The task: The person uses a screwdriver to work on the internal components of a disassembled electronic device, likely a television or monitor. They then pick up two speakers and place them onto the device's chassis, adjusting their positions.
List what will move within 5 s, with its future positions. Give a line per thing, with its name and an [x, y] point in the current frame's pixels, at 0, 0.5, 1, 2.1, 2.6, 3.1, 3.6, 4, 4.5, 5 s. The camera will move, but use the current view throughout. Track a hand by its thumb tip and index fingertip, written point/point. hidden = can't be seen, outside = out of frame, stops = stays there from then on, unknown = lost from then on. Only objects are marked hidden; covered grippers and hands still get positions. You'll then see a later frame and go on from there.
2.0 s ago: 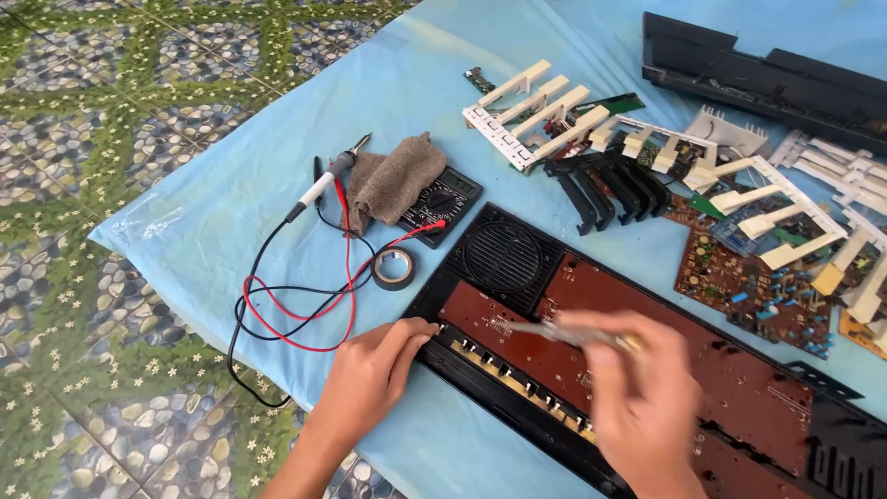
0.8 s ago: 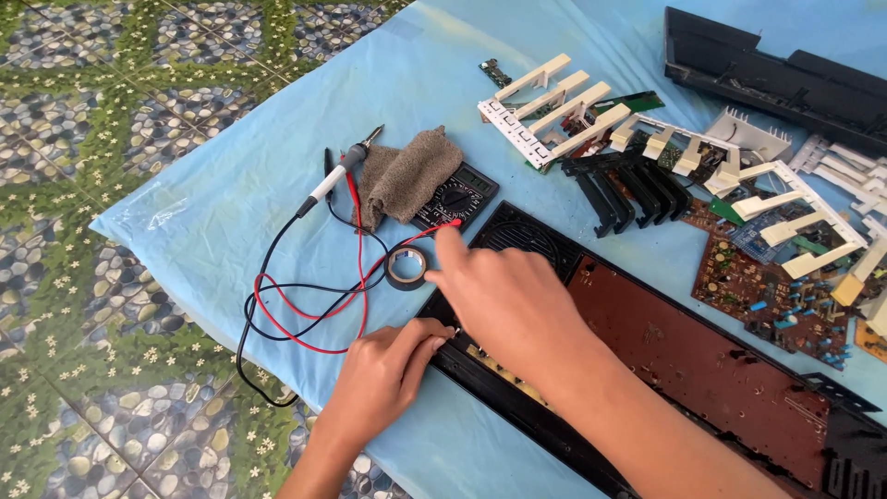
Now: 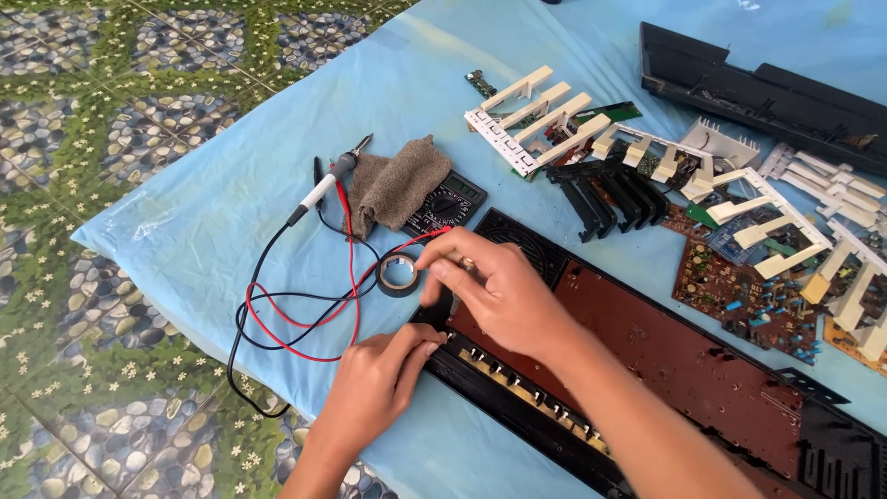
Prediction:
clear-handled tester screwdriver: [455, 284] [449, 300] [439, 287] hidden [459, 272] [457, 284] [455, 294] [454, 302] [446, 288] [456, 292]
right hand: [435, 264]/[418, 268] [440, 259]/[445, 300] [431, 250]/[412, 273] [442, 259]/[464, 297] [471, 243]/[448, 298] [449, 269]/[473, 297] [420, 264]/[441, 311] [448, 263]/[467, 311] [426, 247]/[454, 280] [448, 224]/[453, 276]

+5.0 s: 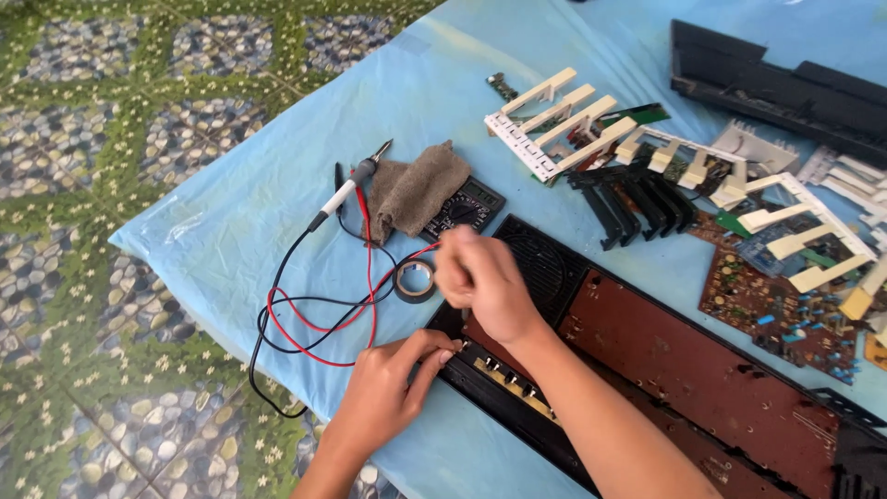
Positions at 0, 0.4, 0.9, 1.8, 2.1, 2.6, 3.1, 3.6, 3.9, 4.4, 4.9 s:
clear-handled tester screwdriver: [466, 302] [714, 369] [711, 366] [698, 368] [690, 366] [685, 360] [714, 359] [691, 356] [631, 336] [557, 322] [546, 314]
left hand: [447, 355]/[452, 350] [482, 331]/[477, 333] [491, 331]/[481, 335] [470, 339]/[473, 353] [463, 341]/[482, 342] [510, 314]/[508, 319] [507, 312]/[504, 332] [491, 319]/[511, 327] [513, 332]/[513, 328] [506, 331]/[513, 325] [511, 323]/[512, 325]
right hand: [458, 234]/[463, 286] [841, 376]/[770, 404] [813, 352]/[754, 381] [778, 351]/[744, 377] [764, 342]/[731, 369] [774, 343]/[739, 365] [820, 346]/[774, 367] [778, 344]/[744, 364] [711, 314]/[679, 340] [601, 272]/[587, 330] [574, 260]/[565, 320]

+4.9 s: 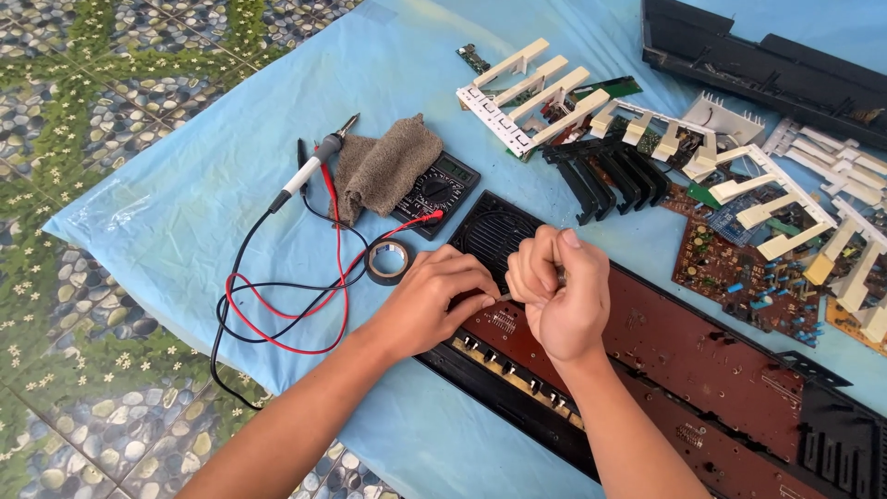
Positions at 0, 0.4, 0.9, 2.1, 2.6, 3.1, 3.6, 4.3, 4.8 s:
left hand: [494, 298]/[495, 301] [495, 296]/[495, 299] [496, 297]/[497, 301] [493, 296]/[500, 300] [492, 297]/[499, 300] [488, 296]/[505, 299] [470, 288]/[492, 290] [462, 285]/[503, 284] [460, 287]/[499, 295]
right hand: [560, 228]/[551, 291] [564, 223]/[526, 258] [533, 277]/[534, 273] [529, 295]/[524, 287] [502, 299]/[523, 274] [509, 302]/[533, 287] [565, 308]/[514, 291] [544, 294]/[563, 293] [541, 293]/[557, 292]

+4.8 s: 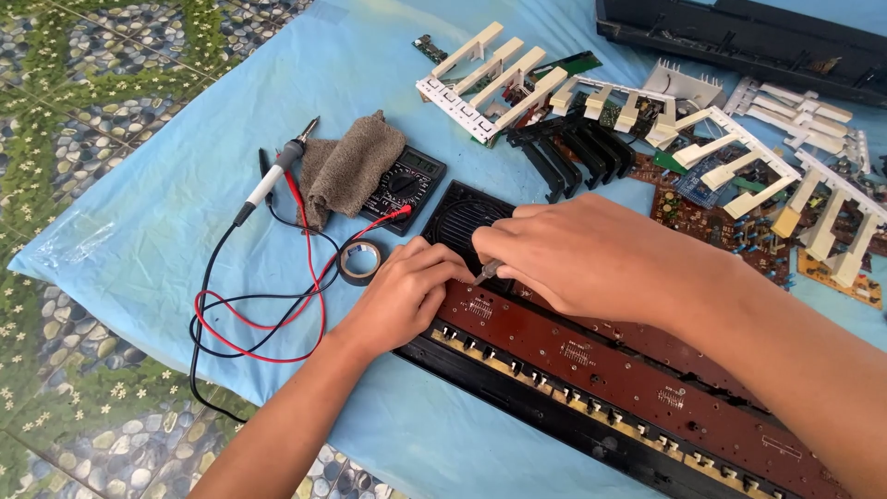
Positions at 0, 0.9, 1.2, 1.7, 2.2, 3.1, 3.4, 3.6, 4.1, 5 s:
clear-handled tester screwdriver: [496, 265] hidden hidden hidden hidden hidden hidden [505, 277] [658, 290] [673, 290]
left hand: [433, 279]/[472, 282] [430, 282]/[469, 278] [428, 284]/[470, 281] [442, 276]/[461, 291] [433, 281]/[453, 284] [433, 284]/[454, 285] [447, 276]/[467, 268] [459, 286]/[477, 262] [445, 276]/[483, 249] [461, 263]/[477, 276]
right hand: [509, 275]/[523, 273] [475, 279]/[487, 270] [504, 271]/[474, 265] [476, 279]/[478, 272] [501, 283]/[462, 271] [501, 277]/[473, 270] [513, 280]/[491, 273] [496, 277]/[550, 264] [674, 311]/[694, 285] [687, 316]/[702, 281]

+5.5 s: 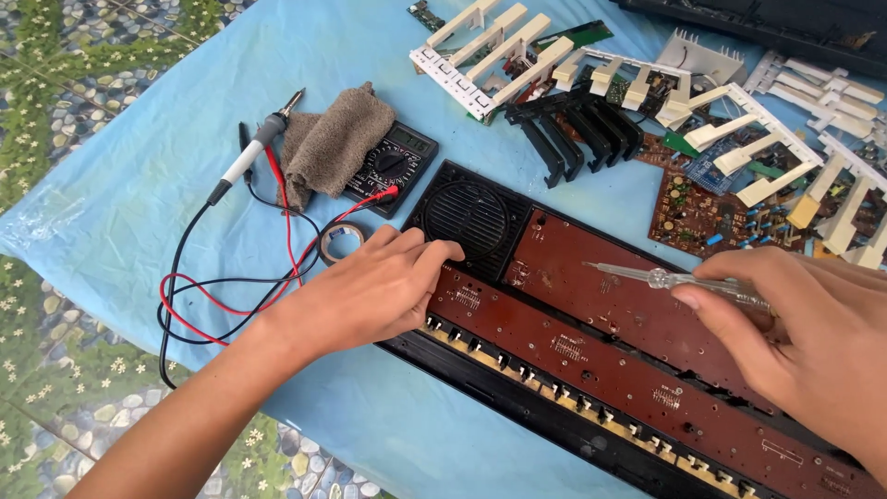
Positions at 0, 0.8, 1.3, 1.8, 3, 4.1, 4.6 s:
clear-handled tester screwdriver: [675, 281] [675, 287] [675, 289] [664, 288] [584, 276] [459, 284] [463, 282]
left hand: [416, 287]/[455, 255] [419, 281]/[458, 252] [430, 291]/[449, 271] [426, 295]/[429, 282] [414, 295]/[431, 296] [428, 297]/[429, 296] [432, 301]/[427, 298]
right hand: [682, 310]/[700, 272] [685, 316]/[697, 271] [684, 324]/[699, 272] [674, 321]/[689, 285] [603, 299]/[590, 262] [480, 281]/[465, 265] [475, 279]/[472, 269]

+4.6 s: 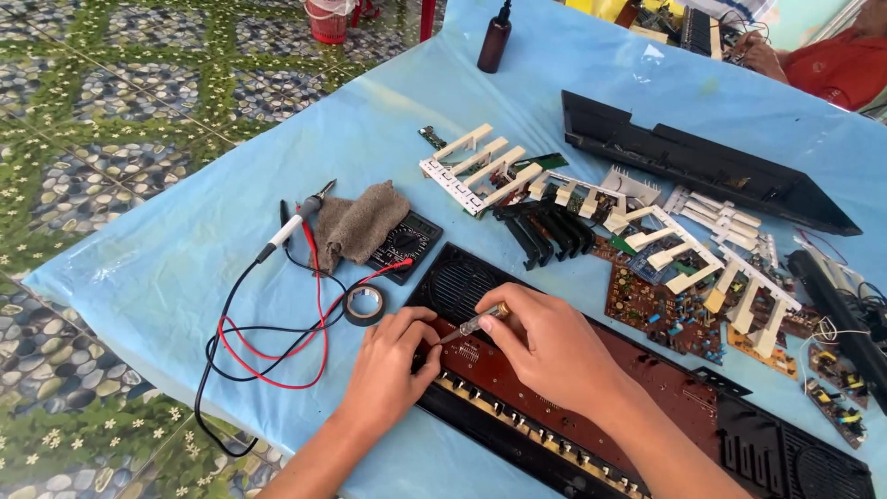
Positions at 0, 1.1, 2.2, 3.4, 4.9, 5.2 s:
right hand: [483, 322]/[478, 317] [485, 322]/[480, 316] [483, 315]/[483, 313] [480, 319]/[472, 312] [480, 335]/[490, 341] [475, 346]/[466, 352]

